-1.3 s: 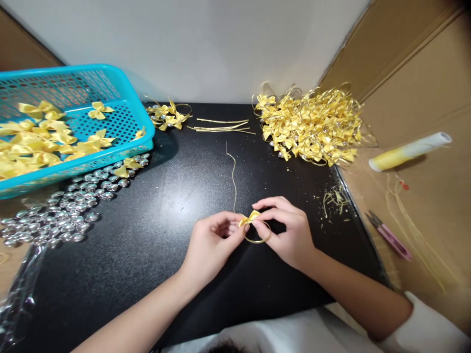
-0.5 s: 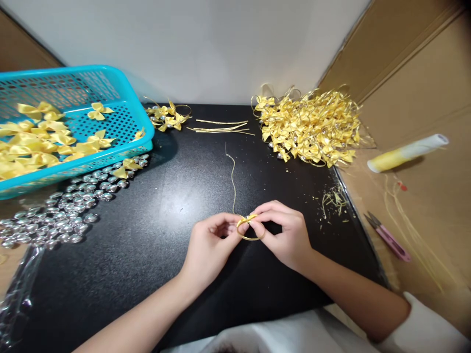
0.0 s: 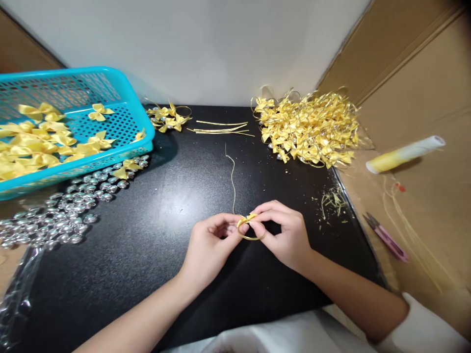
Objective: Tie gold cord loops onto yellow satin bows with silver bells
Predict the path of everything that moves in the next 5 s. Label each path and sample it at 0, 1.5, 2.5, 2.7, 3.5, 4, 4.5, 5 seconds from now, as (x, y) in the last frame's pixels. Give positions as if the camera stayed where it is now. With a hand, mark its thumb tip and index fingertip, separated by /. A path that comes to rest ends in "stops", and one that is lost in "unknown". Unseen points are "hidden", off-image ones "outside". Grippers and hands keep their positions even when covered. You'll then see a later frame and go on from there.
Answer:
yellow satin bow with gold loop and silver bell: (247, 221) (246, 217) (247, 220) (246, 219) (247, 220) (247, 223) (244, 219) (232, 200)
sewing needle with yellow thread: (232, 176) (232, 176) (232, 176) (232, 176) (232, 176) (232, 176) (238, 185) (280, 214)
left hand: (250, 228)/(248, 224) (241, 224)/(242, 228) (244, 228)/(245, 219) (244, 226)/(246, 221) (247, 224)/(245, 228) (242, 229)/(242, 235) (245, 223)/(238, 230) (232, 205)/(229, 209)
right hand: (253, 221)/(251, 227) (252, 218)/(247, 221) (252, 220)/(249, 224) (252, 219)/(249, 224) (251, 220)/(249, 226) (249, 224)/(244, 219) (256, 231)/(257, 240) (337, 228)/(327, 237)

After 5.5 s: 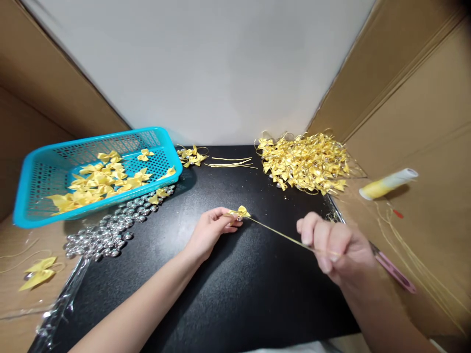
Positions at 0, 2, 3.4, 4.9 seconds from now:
yellow satin bow with gold loop and silver bell: (240, 213) hidden (248, 232) (249, 235)
sewing needle with yellow thread: (287, 237) (252, 236) (256, 233) (257, 237)
right hand: (332, 263)/(330, 269) (272, 217)/(272, 215) (262, 235)/(258, 239) (260, 237)/(258, 242)

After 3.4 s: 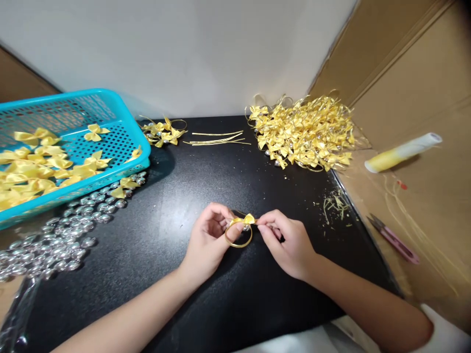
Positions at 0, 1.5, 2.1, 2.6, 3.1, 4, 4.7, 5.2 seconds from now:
left hand: (246, 225)/(231, 223) (246, 230)/(235, 232) (250, 229)/(240, 228) (251, 231)/(241, 230) (251, 232)/(241, 230) (252, 230)/(241, 230) (252, 230)/(243, 229) (251, 229)/(242, 225)

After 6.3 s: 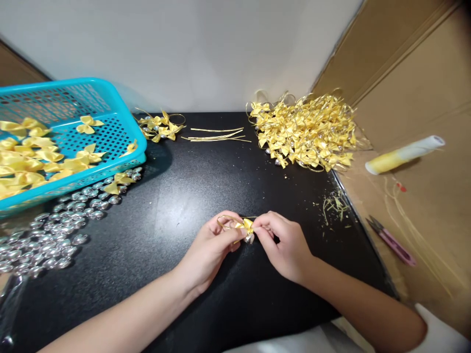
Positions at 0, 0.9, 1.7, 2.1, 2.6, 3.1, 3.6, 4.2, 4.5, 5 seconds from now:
left hand: (249, 230)/(242, 226) (248, 228)/(246, 221) (247, 233)/(239, 236) (246, 229)/(240, 226) (248, 232)/(240, 236) (249, 230)/(245, 229) (248, 232)/(240, 229) (248, 232)/(236, 228) (249, 231)/(235, 227) (247, 230)/(233, 225)

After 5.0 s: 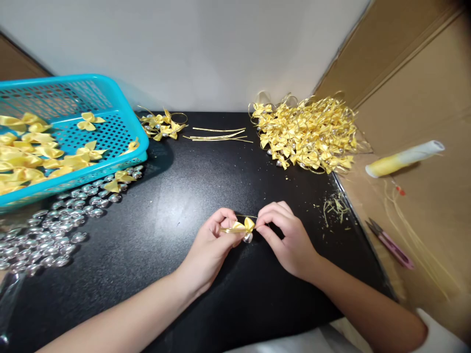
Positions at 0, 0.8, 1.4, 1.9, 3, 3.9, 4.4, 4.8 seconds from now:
yellow satin bow with gold loop and silver bell: (245, 227) (241, 219) (231, 201) (234, 200) (244, 211) (227, 196) (238, 204) (246, 215)
sewing needle with yellow thread: (251, 217) (253, 239) (319, 213) (328, 202) (276, 232) (299, 209) (275, 228) (263, 240)
left hand: (248, 230)/(234, 225) (243, 217)/(230, 217) (236, 205)/(227, 197) (238, 202)/(237, 198) (248, 213)/(249, 201) (231, 198)/(230, 192) (240, 206)/(239, 205) (254, 225)/(249, 212)
right hand: (257, 223)/(257, 234) (262, 237)/(256, 249) (392, 229)/(382, 236) (423, 211)/(419, 214) (282, 207)/(279, 211) (403, 202)/(402, 219) (307, 226)/(300, 230) (259, 223)/(253, 222)

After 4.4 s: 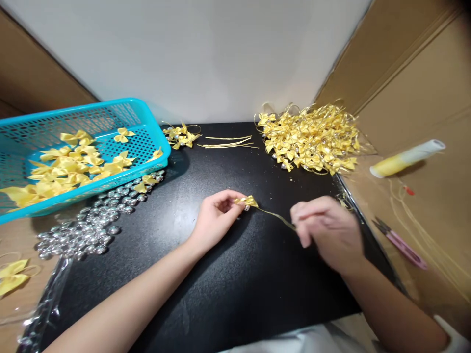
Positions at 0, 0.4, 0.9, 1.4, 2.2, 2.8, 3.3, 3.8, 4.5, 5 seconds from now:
yellow satin bow with gold loop and silver bell: (247, 202) (255, 211) (254, 209) stops
sewing needle with yellow thread: (280, 218) (270, 234) (268, 232) (264, 224) (259, 223) stops
left hand: (248, 204)/(248, 203) (261, 219)/(257, 209) (256, 213)/(255, 210) (254, 214)/(252, 211) (251, 216)/(249, 217) (251, 219)/(249, 221) (250, 220)/(250, 222) (253, 219)/(253, 223) (253, 218)/(252, 218) (252, 217)/(250, 217)
right hand: (308, 215)/(301, 219) (266, 219)/(261, 217) (268, 219)/(267, 226) (265, 220)/(264, 228) (261, 222)/(262, 231) stops

